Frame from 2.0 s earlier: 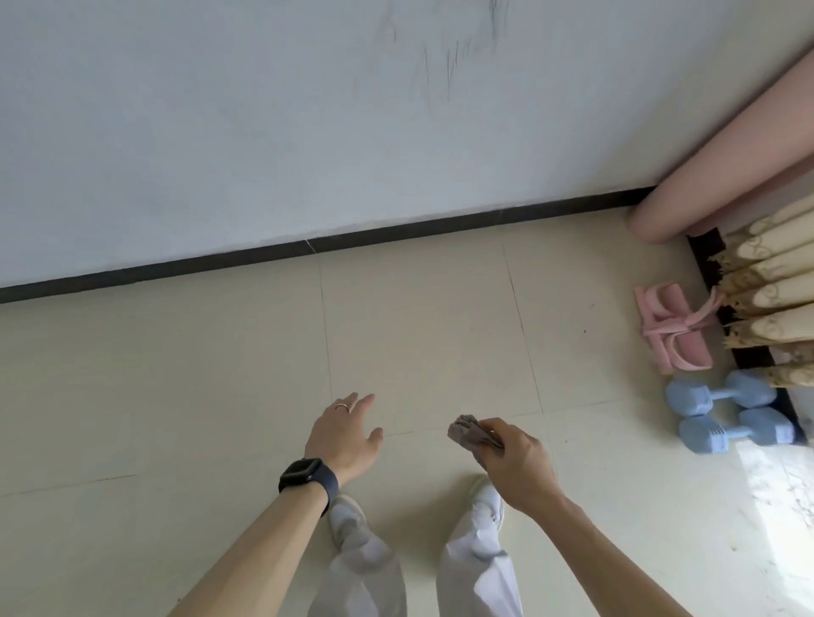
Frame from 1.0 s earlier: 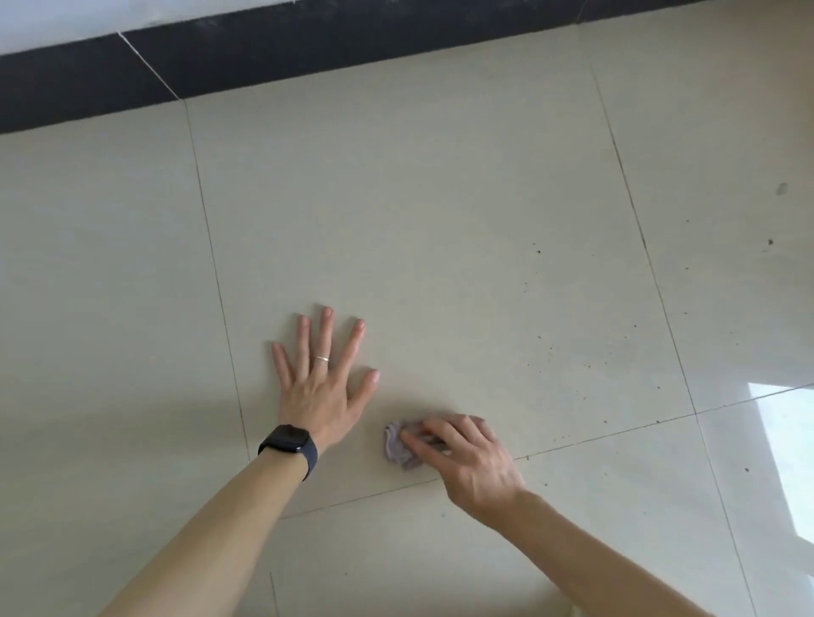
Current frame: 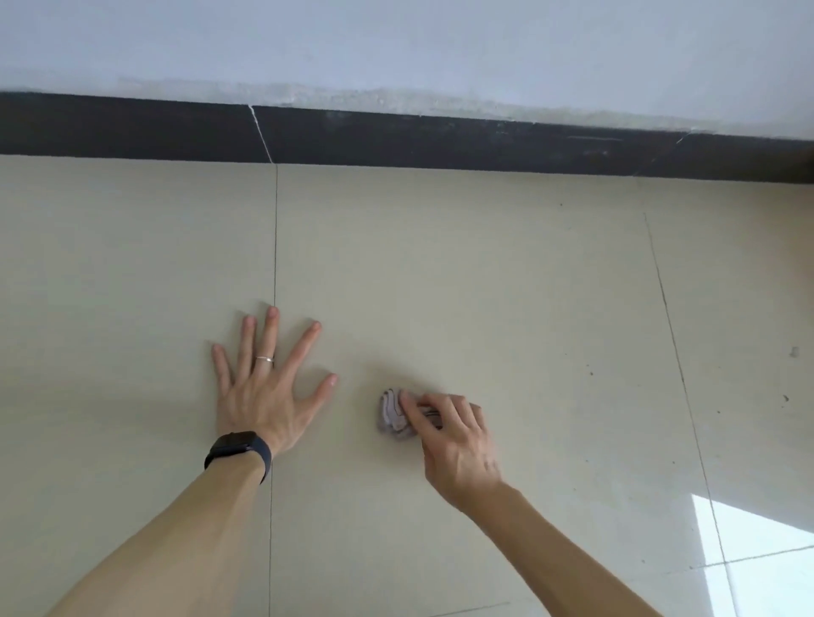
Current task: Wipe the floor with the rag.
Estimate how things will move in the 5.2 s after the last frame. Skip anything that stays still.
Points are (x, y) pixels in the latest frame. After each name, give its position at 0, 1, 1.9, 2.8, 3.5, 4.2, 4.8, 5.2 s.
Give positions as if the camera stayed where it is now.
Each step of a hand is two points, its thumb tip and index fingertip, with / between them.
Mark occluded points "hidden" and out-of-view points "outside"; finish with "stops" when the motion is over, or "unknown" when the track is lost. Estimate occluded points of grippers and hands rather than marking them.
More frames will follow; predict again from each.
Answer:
small grey rag: (402, 413) (418, 229) (413, 426) (558, 511) (363, 541) (399, 498) (495, 380) (451, 348)
left hand: (331, 375)/(310, 323) (327, 377)/(310, 325) (325, 377)/(310, 324) (344, 488)/(333, 423) (350, 488)/(338, 424) (350, 490)/(338, 425) (353, 342)/(337, 293) (341, 311)/(327, 265)
right hand: (436, 433)/(412, 393) (444, 246)/(423, 217) (443, 446)/(415, 401) (547, 563)/(573, 509) (396, 572)/(386, 514) (439, 510)/(410, 472) (526, 407)/(508, 364) (475, 363)/(459, 326)

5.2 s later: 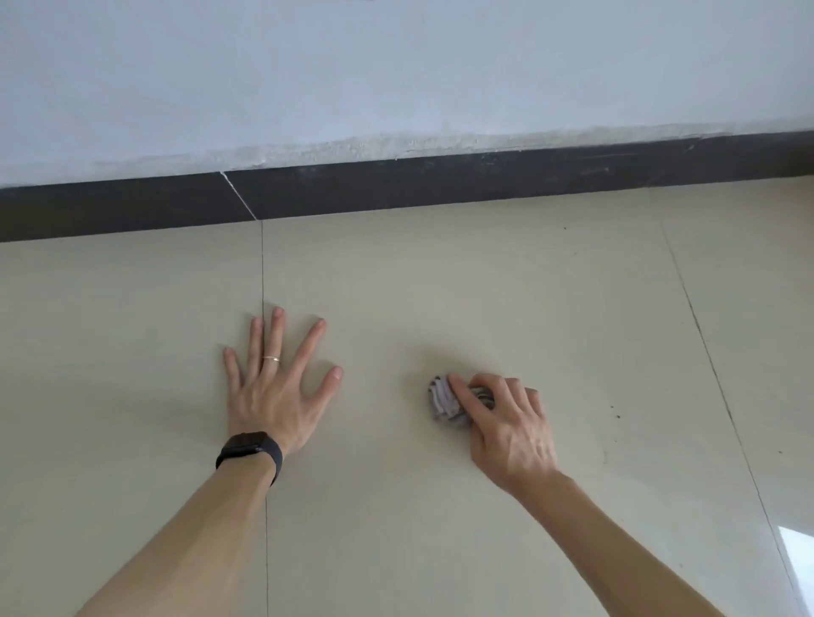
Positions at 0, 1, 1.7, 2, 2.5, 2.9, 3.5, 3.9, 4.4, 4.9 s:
small grey rag: (453, 399) (405, 317) outside (457, 581) outside (395, 572) (337, 464) (369, 379) (374, 309) (362, 243)
left hand: (332, 369)/(314, 321) (332, 375)/(315, 323) (333, 375)/(315, 326) (291, 497)/(301, 436) (269, 542)/(283, 480) (213, 517)/(229, 454) (136, 384)/(125, 339) stops
right hand: (481, 415)/(460, 374) (420, 341)/(405, 305) outside/(335, 589) outside/(471, 581) outside outside/(415, 565) (338, 511)/(352, 456) (372, 428)/(388, 373) (379, 348)/(384, 299) (379, 277)/(376, 231)

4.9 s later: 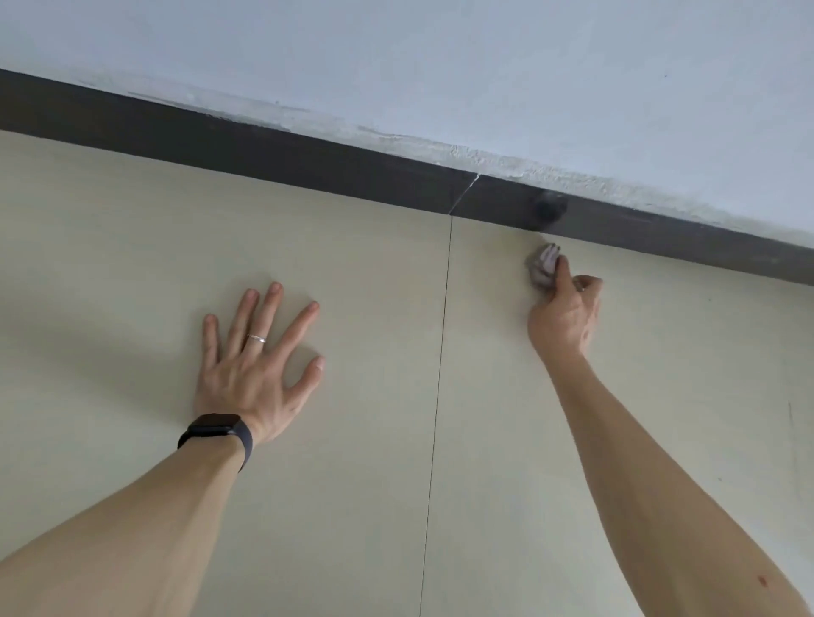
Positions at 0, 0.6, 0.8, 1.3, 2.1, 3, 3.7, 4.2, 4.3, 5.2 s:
small grey rag: (544, 267) (457, 237) (396, 395) (393, 488) (426, 593) (323, 501) (387, 313) (351, 251) (296, 269) (326, 358)
left hand: (313, 358)/(307, 303) (315, 361)/(307, 303) (316, 359)/(309, 302) (315, 357)/(309, 305) (301, 552)/(311, 490) (183, 381)/(176, 328) stops
right hand: (556, 306)/(562, 260) (486, 258)/(463, 223) (420, 416)/(398, 375) (417, 519)/(406, 470) outside/(451, 585) (363, 517)/(344, 476) (389, 350)/(401, 308) (350, 279)/(358, 244) (316, 289)/(310, 258) (351, 375)/(341, 336)

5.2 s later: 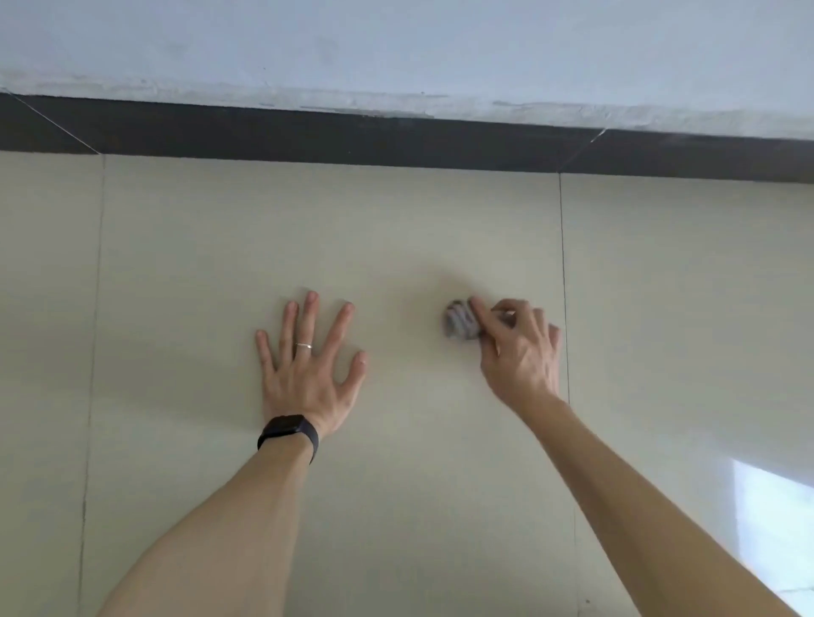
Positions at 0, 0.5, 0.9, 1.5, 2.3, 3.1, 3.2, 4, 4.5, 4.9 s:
small grey rag: (466, 321) (428, 496) (408, 513) outside (288, 515) (263, 455) (307, 433) (314, 301) (244, 267) (383, 175)
left hand: (356, 354)/(341, 306) (359, 356)/(344, 308) (377, 367)/(344, 309) (368, 491)/(350, 444) (224, 539)/(242, 476) (154, 344)/(139, 281) (150, 330)/(139, 268) (150, 323)/(142, 265) stops
right hand: (490, 333)/(476, 299) (465, 503)/(434, 468) (433, 545)/(425, 488) outside/(359, 582) (325, 539)/(312, 494) (272, 496)/(275, 436) (321, 470)/(327, 416) (306, 338)/(328, 285) (257, 305)/(257, 252) (369, 207)/(403, 183)

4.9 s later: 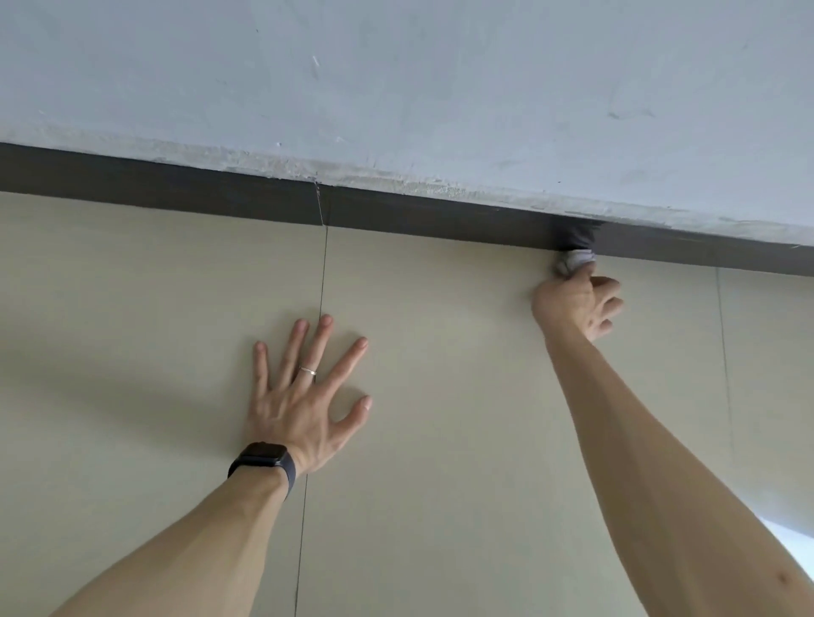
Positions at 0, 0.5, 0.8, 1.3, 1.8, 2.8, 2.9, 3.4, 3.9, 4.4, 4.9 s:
small grey rag: (575, 263) (550, 280) (427, 393) (406, 499) (387, 551) (586, 588) (556, 603) outside outside outside (386, 553)
left hand: (361, 398)/(356, 336) (361, 399)/(356, 337) (363, 397)/(356, 336) (360, 398)/(355, 339) (361, 401)/(354, 342) (357, 405)/(355, 355) (362, 451)/(370, 403) (369, 574)/(384, 518) (372, 583)/(383, 520) outside/(291, 561) (162, 593)/(172, 528)
right hand: (563, 292)/(589, 270) (539, 320)/(555, 275) (456, 396)/(423, 370) (442, 511)/(406, 473) (405, 583)/(399, 526) outside/(607, 586) outside/(572, 600) outside outside outside (383, 598)/(405, 546)

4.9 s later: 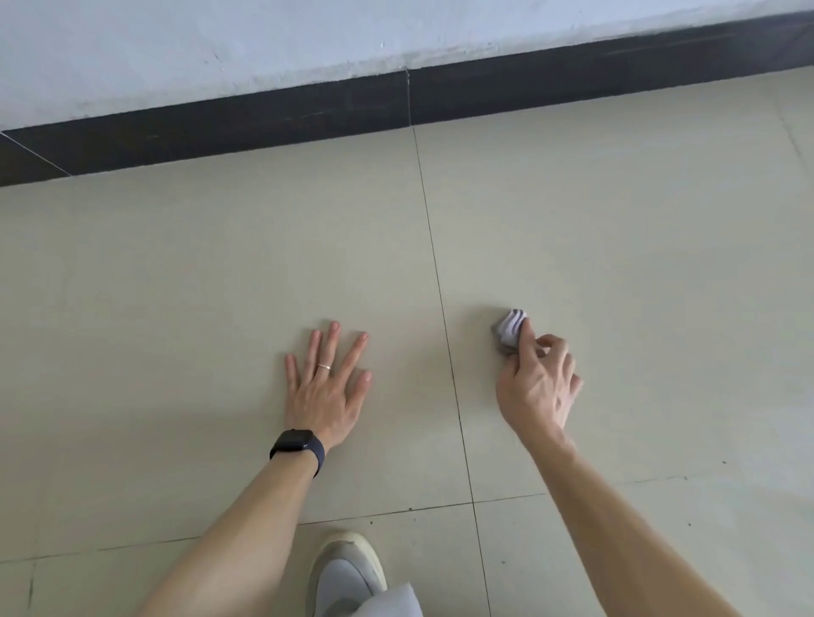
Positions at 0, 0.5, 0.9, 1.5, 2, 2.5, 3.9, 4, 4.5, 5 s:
small grey rag: (513, 331) (516, 292) (429, 309) (387, 291) (352, 242) (433, 127) (413, 333) (403, 377) (355, 404) (291, 480)
left hand: (361, 373)/(357, 336) (362, 374)/(358, 336) (318, 284)/(306, 251) (307, 272)/(291, 239) (309, 273)/(292, 240) (309, 274)/(293, 240) (305, 295)/(291, 262) (322, 356)/(296, 321) (325, 454)/(303, 385) (229, 408)/(266, 380)
right hand: (519, 363)/(526, 324) (530, 323)/(526, 282) (460, 316)/(429, 291) (418, 288)/(382, 269) (377, 251)/(358, 225) (427, 153)/(445, 127) (435, 351)/(410, 321) (430, 400)/(405, 362) (385, 414)/(352, 387) (317, 493)/(289, 458)

